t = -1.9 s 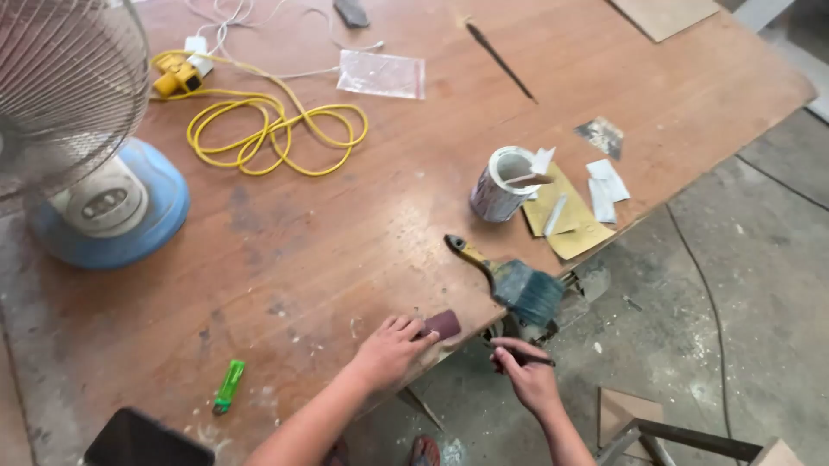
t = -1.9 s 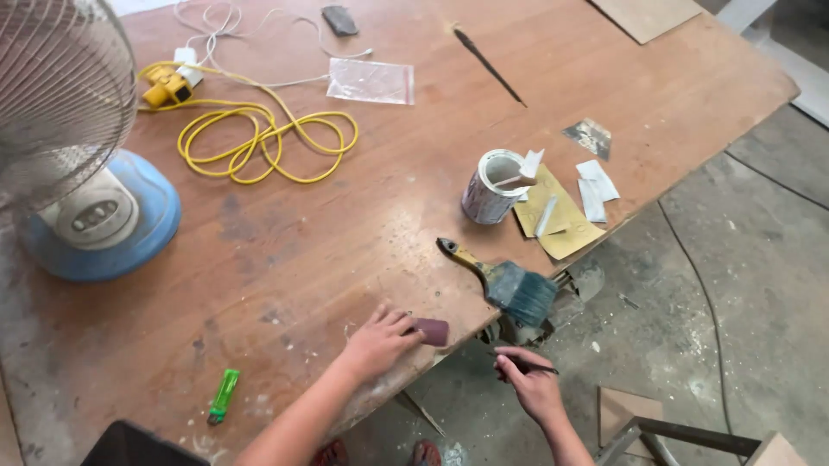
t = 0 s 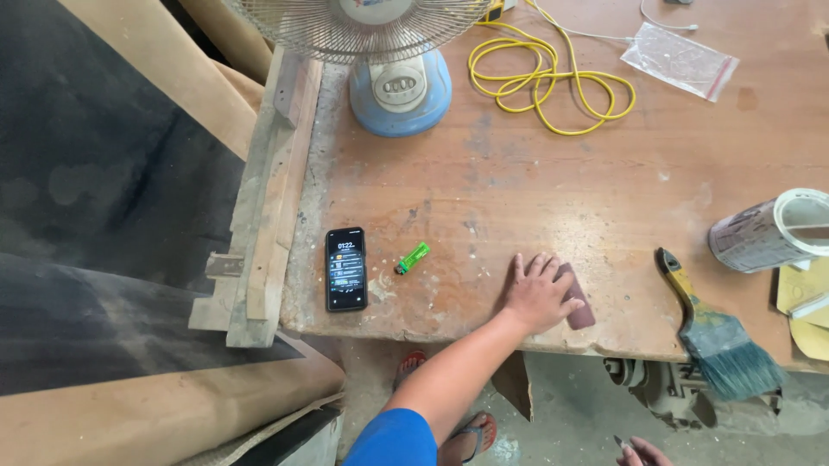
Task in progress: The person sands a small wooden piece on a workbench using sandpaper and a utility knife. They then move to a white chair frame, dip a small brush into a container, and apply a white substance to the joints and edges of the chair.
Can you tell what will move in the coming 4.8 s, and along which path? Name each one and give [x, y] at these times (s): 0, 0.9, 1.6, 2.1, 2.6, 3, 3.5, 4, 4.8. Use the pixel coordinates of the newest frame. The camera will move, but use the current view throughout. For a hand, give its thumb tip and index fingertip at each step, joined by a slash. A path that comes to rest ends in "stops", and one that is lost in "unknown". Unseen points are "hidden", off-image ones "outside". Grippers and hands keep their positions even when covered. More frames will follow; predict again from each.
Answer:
maroon sandpaper piece: [575, 298] [550, 319] stops
thin dark metal knife: hidden [589, 348] [583, 327] [551, 340] [569, 345] [549, 350] [572, 342] [625, 366] [556, 345]
left hand: [581, 307]/[569, 280] [546, 325]/[571, 301] [540, 330]/[573, 302] stops

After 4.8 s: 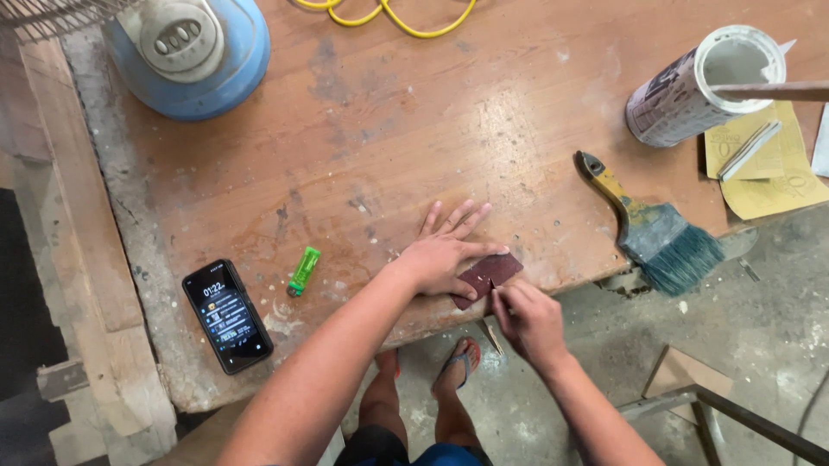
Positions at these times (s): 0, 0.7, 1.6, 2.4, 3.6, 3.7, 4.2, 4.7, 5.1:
thin dark metal knife: [500, 300] [531, 280] [532, 273] [583, 286] [522, 286] [499, 296] [500, 298] [533, 281] [520, 296]
right hand: [502, 286]/[501, 291] [504, 283]/[510, 298] [511, 275]/[519, 288] [544, 277]/[553, 290] [499, 285]/[507, 300] [501, 281]/[508, 295] [495, 286]/[501, 294] [503, 285]/[509, 296] [510, 282]/[513, 294]

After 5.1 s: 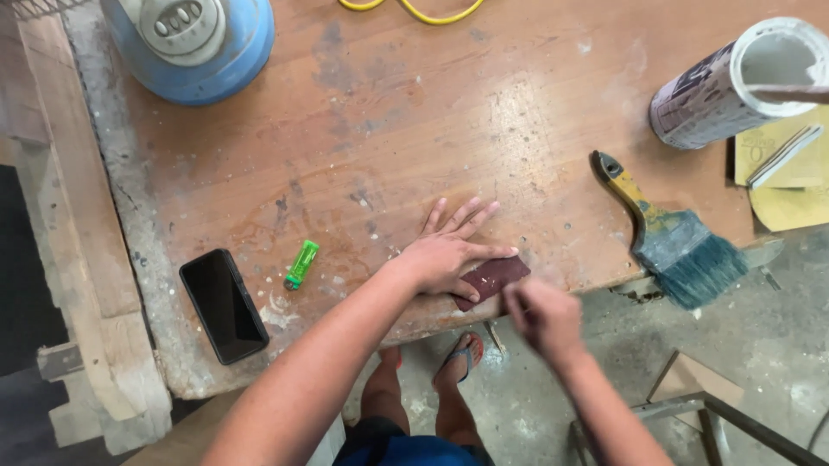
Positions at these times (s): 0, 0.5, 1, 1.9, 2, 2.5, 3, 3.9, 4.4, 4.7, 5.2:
thin dark metal knife: [522, 304] [584, 298] [562, 311] [521, 305] [531, 297] [497, 302] [507, 303] [542, 337] outside outside outside
left hand: [475, 306]/[512, 254] [477, 306]/[512, 253] [476, 304]/[513, 252] [476, 303]/[511, 251] [476, 304]/[511, 251] [476, 304]/[513, 251] [476, 305]/[513, 252] [477, 300]/[514, 252] [573, 350]/[583, 316] outside unknown
right hand: [512, 289]/[515, 301] [552, 285]/[555, 298] [522, 280]/[522, 284] [505, 295]/[508, 304] [514, 286]/[517, 296] [501, 290]/[506, 300] [498, 291]/[500, 299] [517, 310]/[521, 322] outside outside outside

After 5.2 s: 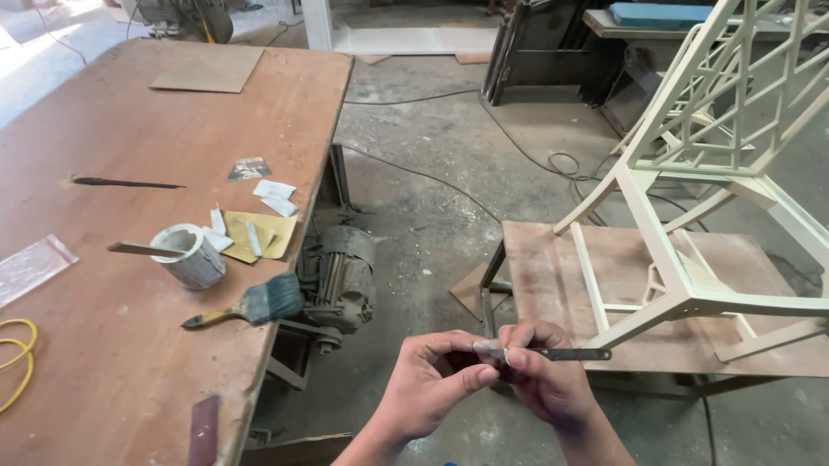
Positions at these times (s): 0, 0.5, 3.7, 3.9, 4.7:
thin dark metal knife: [544, 353] [541, 329] hidden hidden hidden
small open paint can: [189, 256] [189, 256] outside outside [821, 339]
wooden stirring stick: [144, 250] [144, 250] outside outside outside
left hand: [494, 373]/[493, 354] [499, 323]/[493, 334] [825, 414]/outside outside outside/[825, 342]
right hand: [511, 355]/[519, 367] [592, 319]/[554, 298] unknown

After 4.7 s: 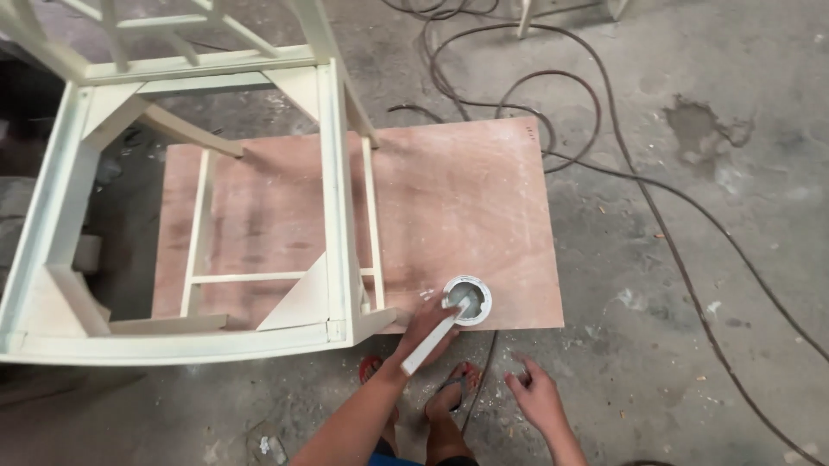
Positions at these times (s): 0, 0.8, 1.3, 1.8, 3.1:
thin dark metal knife: hidden [494, 316] [487, 319] [478, 314] [472, 340]
wooden stirring stick: [434, 338] [426, 318] [387, 358] [374, 362] [392, 351]
left hand: [459, 328]/[461, 308] [447, 304]/[445, 300] [405, 346]/[410, 337] [391, 359]/[399, 348] [427, 336]/[435, 329]
right hand: [509, 374]/[512, 354] [480, 314]/[492, 302] [493, 330]/[485, 314] [484, 326]/[476, 308] [474, 334]/[468, 323]

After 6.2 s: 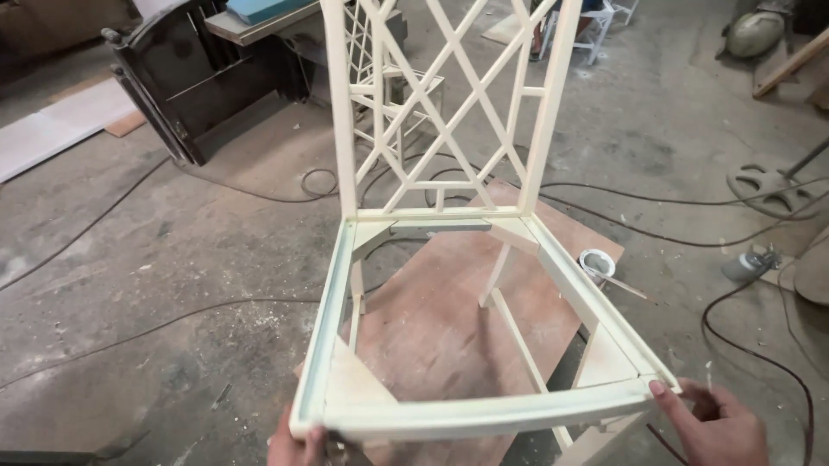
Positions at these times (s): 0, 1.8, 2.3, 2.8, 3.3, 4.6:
thin dark metal knife: hidden hidden hidden hidden [491, 240] [460, 243]
white lattice-back chair frame: [456, 272] [481, 213] [467, 221] [469, 222] [450, 218] [449, 222]
left hand: [318, 426]/[312, 400] [423, 261]/[384, 196] [319, 240]/[318, 225] [339, 266]/[317, 234] [333, 272]/[322, 255] [331, 276]/[321, 258]
right hand: [657, 383]/[674, 394] [633, 196]/[625, 206] unknown

